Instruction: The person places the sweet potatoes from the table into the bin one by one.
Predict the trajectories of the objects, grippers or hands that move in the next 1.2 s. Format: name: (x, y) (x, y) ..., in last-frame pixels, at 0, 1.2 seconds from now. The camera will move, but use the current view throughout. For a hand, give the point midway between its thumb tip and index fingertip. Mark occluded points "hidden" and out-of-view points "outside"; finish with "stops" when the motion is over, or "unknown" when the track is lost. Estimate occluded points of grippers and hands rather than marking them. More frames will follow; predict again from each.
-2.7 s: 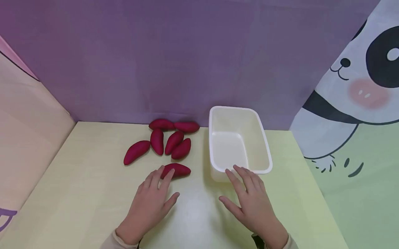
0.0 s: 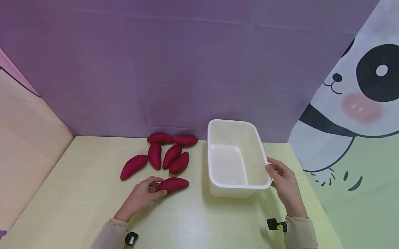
dark red sweet potato: (172, 185) (213, 137)
left hand: (161, 184) (199, 137)

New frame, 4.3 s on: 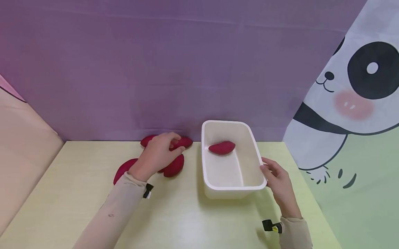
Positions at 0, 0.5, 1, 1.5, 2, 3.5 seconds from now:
dark red sweet potato: (125, 168) (125, 168) (125, 168) (127, 169) (128, 168) (198, 130)
left hand: (178, 143) (137, 157) (120, 168) (119, 174) (120, 175) (186, 133)

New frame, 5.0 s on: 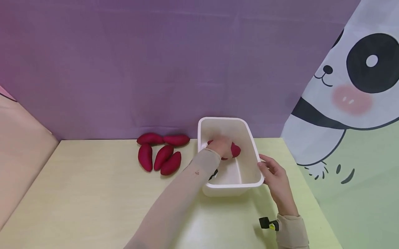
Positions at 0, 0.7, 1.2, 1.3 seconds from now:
dark red sweet potato: (233, 150) (222, 161) stops
left hand: (225, 152) (232, 141) (220, 131) (210, 133)

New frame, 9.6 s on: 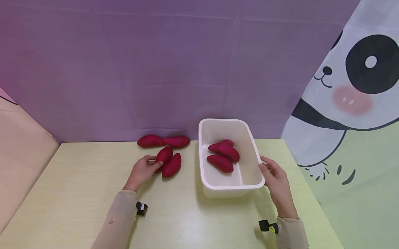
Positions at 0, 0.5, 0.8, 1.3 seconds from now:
dark red sweet potato: (163, 158) (162, 153) (169, 145) (199, 122)
left hand: (156, 158) (155, 153) (161, 146) (189, 123)

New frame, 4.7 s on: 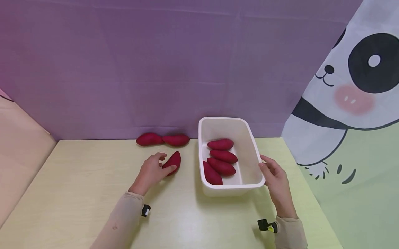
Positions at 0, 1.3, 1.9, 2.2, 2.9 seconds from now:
dark red sweet potato: (172, 163) (171, 164) (172, 150) (182, 133) (222, 120)
left hand: (166, 159) (163, 165) (165, 150) (173, 136) (213, 122)

